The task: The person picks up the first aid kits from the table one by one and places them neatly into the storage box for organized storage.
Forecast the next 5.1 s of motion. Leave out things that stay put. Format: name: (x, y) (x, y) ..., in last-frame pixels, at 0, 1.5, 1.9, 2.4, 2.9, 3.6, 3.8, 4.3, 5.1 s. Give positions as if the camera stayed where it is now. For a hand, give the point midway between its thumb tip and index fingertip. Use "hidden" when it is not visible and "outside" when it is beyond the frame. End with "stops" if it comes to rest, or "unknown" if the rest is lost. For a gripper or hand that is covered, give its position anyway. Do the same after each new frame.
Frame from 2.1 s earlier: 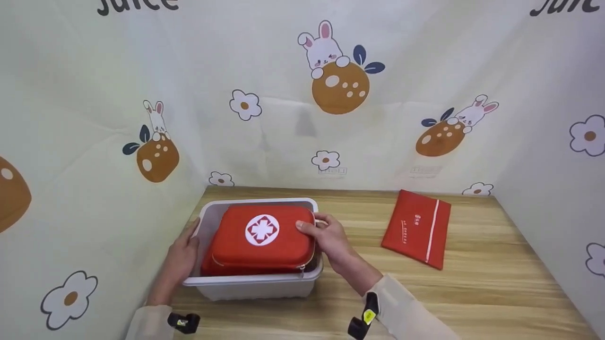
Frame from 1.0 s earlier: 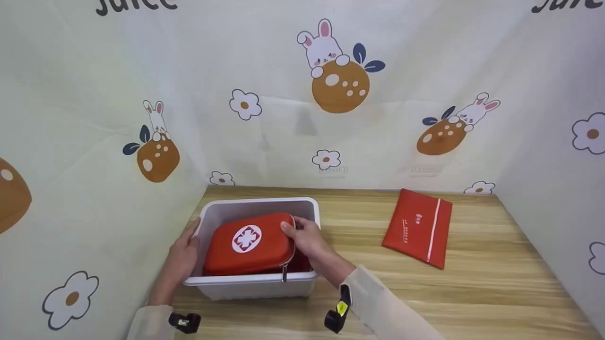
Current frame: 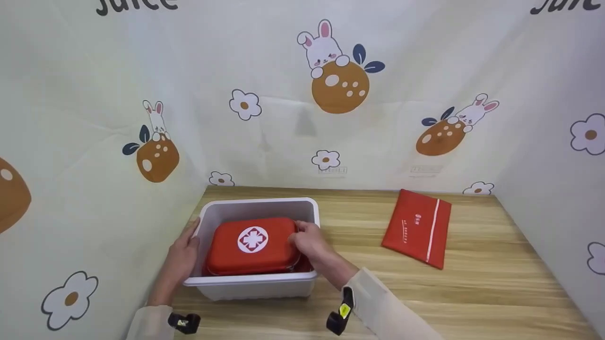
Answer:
flat red first aid pouch with white zipper: (418, 228) (418, 228) (418, 228) (418, 227) (417, 224) (418, 225) (421, 227) (427, 231) (435, 225)
right hand: (287, 235) (359, 236) (383, 241) (404, 247) (422, 252) (427, 262) (427, 262) (427, 262) (446, 244)

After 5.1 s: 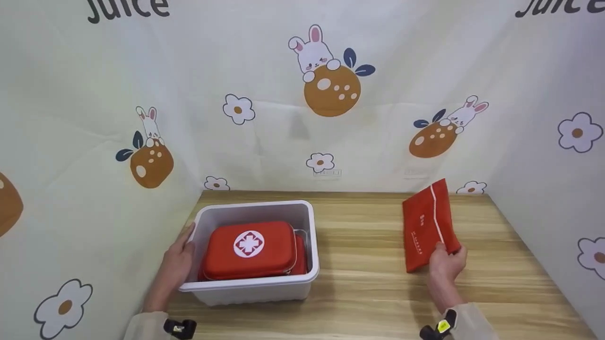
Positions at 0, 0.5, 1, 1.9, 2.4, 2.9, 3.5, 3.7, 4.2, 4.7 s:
flat red first aid pouch with white zipper: (428, 225) (417, 227) (406, 230) (380, 224) (371, 217) (352, 212) (309, 222) (295, 222) (268, 229) (253, 236)
right hand: (440, 244) (440, 239) (432, 237) (411, 225) (405, 219) (389, 213) (346, 210) (331, 208) (303, 209) (288, 213)

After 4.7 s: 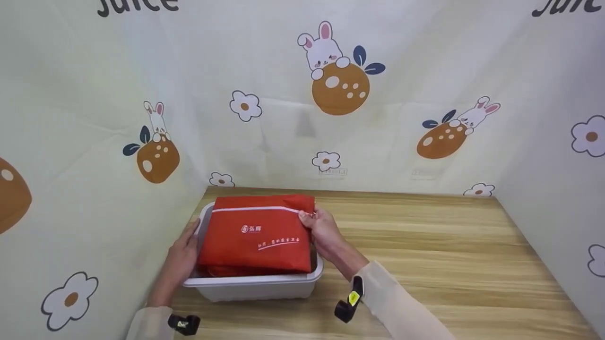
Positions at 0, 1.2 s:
right hand: (293, 212) (293, 227)

